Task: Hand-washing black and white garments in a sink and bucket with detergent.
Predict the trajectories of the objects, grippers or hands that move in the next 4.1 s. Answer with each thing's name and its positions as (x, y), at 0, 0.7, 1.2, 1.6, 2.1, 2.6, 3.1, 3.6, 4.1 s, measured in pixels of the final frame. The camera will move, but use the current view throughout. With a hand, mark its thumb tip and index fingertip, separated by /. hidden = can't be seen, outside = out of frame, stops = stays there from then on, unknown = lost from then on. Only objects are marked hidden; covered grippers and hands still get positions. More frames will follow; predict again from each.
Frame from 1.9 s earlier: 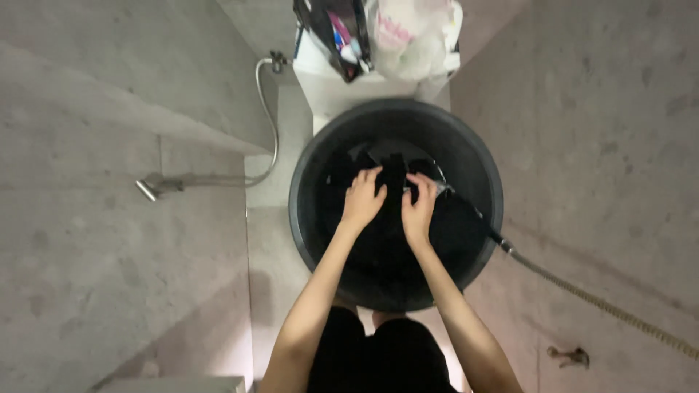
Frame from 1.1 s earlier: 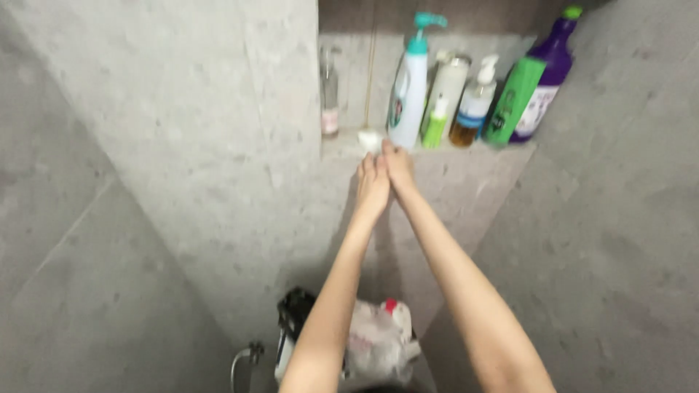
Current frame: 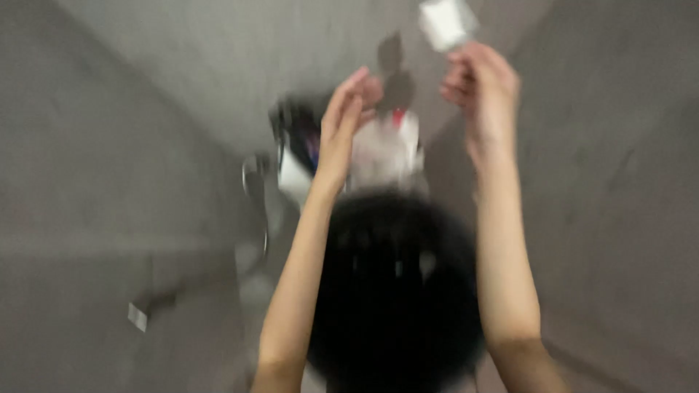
small detergent scoop: (448, 26) (418, 237) (418, 227) (436, 204) outside hidden hidden hidden hidden
pile of black clothes: (395, 300) (390, 294) (393, 294) (390, 300) (390, 300) (390, 300) (381, 302) stops
left hand: (358, 98)/(365, 72) (394, 315)/(378, 292) (393, 313)/(380, 289) (412, 234)/(405, 219) outside (395, 110)/(381, 79) (376, 299)/(358, 279) stops
right hand: (475, 50)/(456, 64) (421, 250)/(421, 252) (419, 240)/(420, 240) (446, 223)/(435, 222) outside outside (387, 238)/(400, 232) (379, 235)/(385, 232) (377, 233)/(387, 232)

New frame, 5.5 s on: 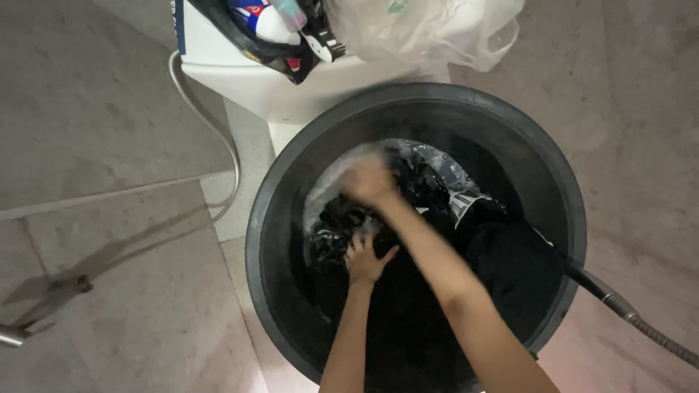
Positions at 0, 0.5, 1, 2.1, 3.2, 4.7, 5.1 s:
pile of black clothes: (404, 260) (408, 258) (416, 250) (397, 248) (388, 231) stops
left hand: (397, 252)/(369, 230) (389, 237)/(372, 227) (354, 222)/(337, 214) (380, 297)/(366, 265) (431, 260)/(421, 232) outside outside
right hand: (342, 182)/(348, 174) (413, 192)/(427, 192) (476, 197)/(474, 209) (399, 162)/(400, 152) (433, 284)/(440, 271) outside outside

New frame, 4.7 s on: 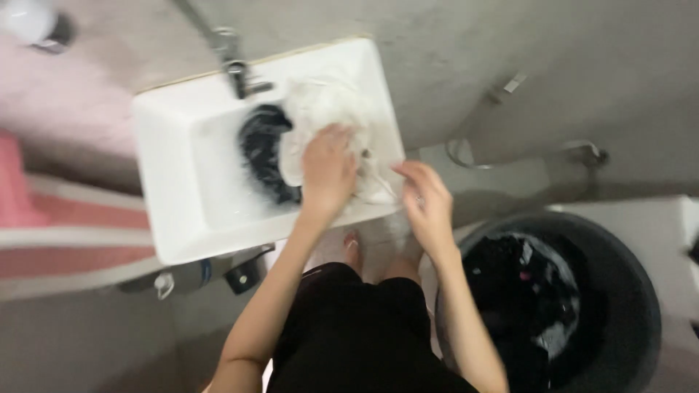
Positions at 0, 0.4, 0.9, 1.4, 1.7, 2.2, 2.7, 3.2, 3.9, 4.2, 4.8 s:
small black garment: (265, 151) (263, 143) (209, 178) stops
white garment: (333, 126) (322, 136) (312, 137) (289, 134) (300, 120) (290, 135) (280, 133) (295, 123) (274, 129) (287, 129) (262, 127)
left hand: (351, 160)/(351, 130) (287, 160)/(241, 141) (190, 154)/(185, 152) (267, 152)/(233, 134) (263, 115)/(248, 115) (257, 107)/(244, 105) (241, 116)/(242, 117) (249, 114)/(238, 121) (276, 116)/(254, 96) (280, 124)/(257, 101) (361, 157)/(352, 130)
right hand: (405, 185)/(397, 167) (331, 190)/(305, 118) (311, 134)/(294, 113) (268, 114)/(263, 126) (302, 91)/(295, 93) (266, 122)/(267, 103) (279, 97)/(280, 96) (324, 62)/(329, 70) (304, 127)/(279, 101) (304, 150)/(278, 104) (415, 121)/(374, 131)

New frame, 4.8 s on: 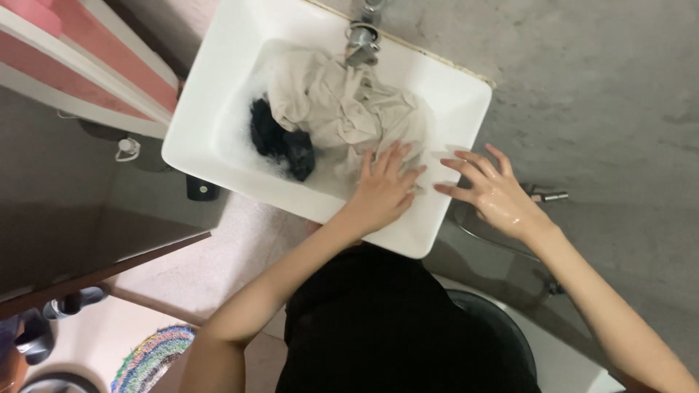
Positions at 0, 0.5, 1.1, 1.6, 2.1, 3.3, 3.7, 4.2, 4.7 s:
small black garment: (280, 140) (280, 140) (289, 137) (274, 152) (290, 128) (327, 156) (332, 164) (363, 159) (364, 154)
left hand: (409, 197)/(419, 169) (444, 206)/(444, 167) (286, 141)/(257, 122) (271, 109)/(276, 104) (293, 109)/(280, 54) (321, 162)/(316, 141) (310, 155)/(308, 149) (366, 154)/(336, 105) (328, 129)/(320, 127)
right hand: (480, 205)/(439, 187) (462, 165)/(476, 154) (334, 183)/(331, 172) (324, 150)/(317, 144) (323, 152)/(323, 146) (328, 169)/(329, 156) (333, 158)/(334, 150) (398, 108)/(373, 113) (441, 105)/(434, 103)

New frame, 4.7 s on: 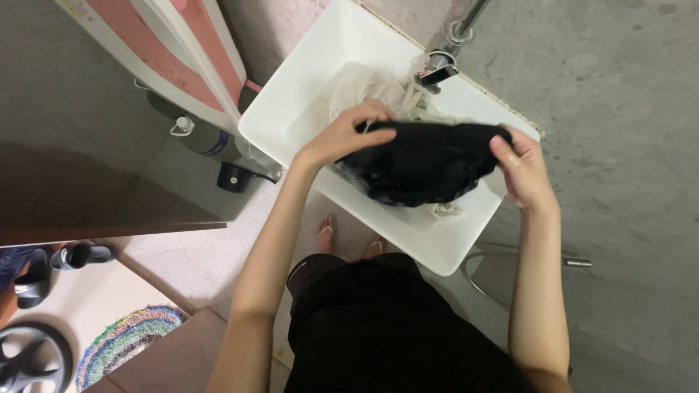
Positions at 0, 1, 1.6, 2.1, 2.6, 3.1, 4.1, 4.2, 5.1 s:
small black garment: (421, 162) (413, 157) (374, 171) (399, 157) (394, 162) (377, 159) (365, 146) (375, 147) (447, 173)
left hand: (390, 136)/(381, 134) (401, 114)/(405, 109) (346, 147)/(342, 146) (378, 120)/(395, 121) (380, 132)/(394, 144) (357, 128)/(349, 130) (366, 182)/(366, 131) (373, 171)/(366, 115) (445, 183)/(448, 147)
right hand: (491, 141)/(484, 139) (454, 151)/(467, 142) (378, 176)/(375, 158) (430, 125)/(409, 124) (392, 158)/(394, 164) (405, 128)/(414, 123) (384, 150)/(381, 146) (404, 131)/(396, 129) (470, 164)/(444, 153)

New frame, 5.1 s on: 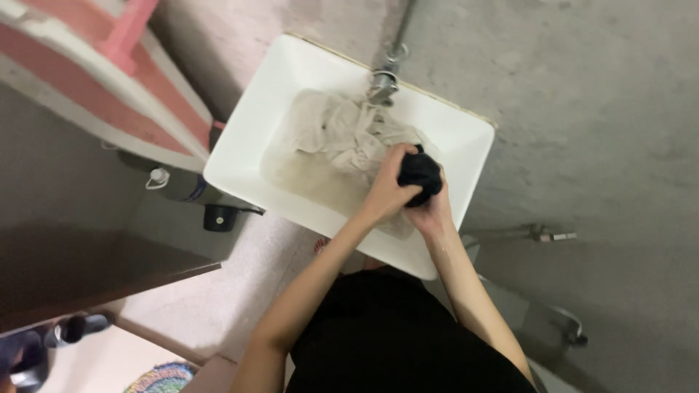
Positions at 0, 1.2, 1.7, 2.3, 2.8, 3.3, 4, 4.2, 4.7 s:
small black garment: (419, 177) (380, 177) (380, 186) (376, 187) (370, 189) (366, 184) (363, 182) (366, 175) (344, 183)
left hand: (418, 188)/(414, 153) (371, 157)/(383, 158) (363, 161)/(370, 164) (359, 161)/(366, 164) (352, 165)/(360, 166) (346, 162)/(352, 164) (339, 161)/(348, 160) (344, 157)/(352, 152) (317, 167)/(310, 164)
right hand: (440, 163)/(414, 158) (378, 176)/(379, 174) (381, 186)/(379, 183) (379, 187)/(378, 185) (369, 185)/(370, 182) (366, 181)/(366, 179) (366, 176)/(365, 174) (371, 167)/(369, 165) (347, 179)/(344, 168)

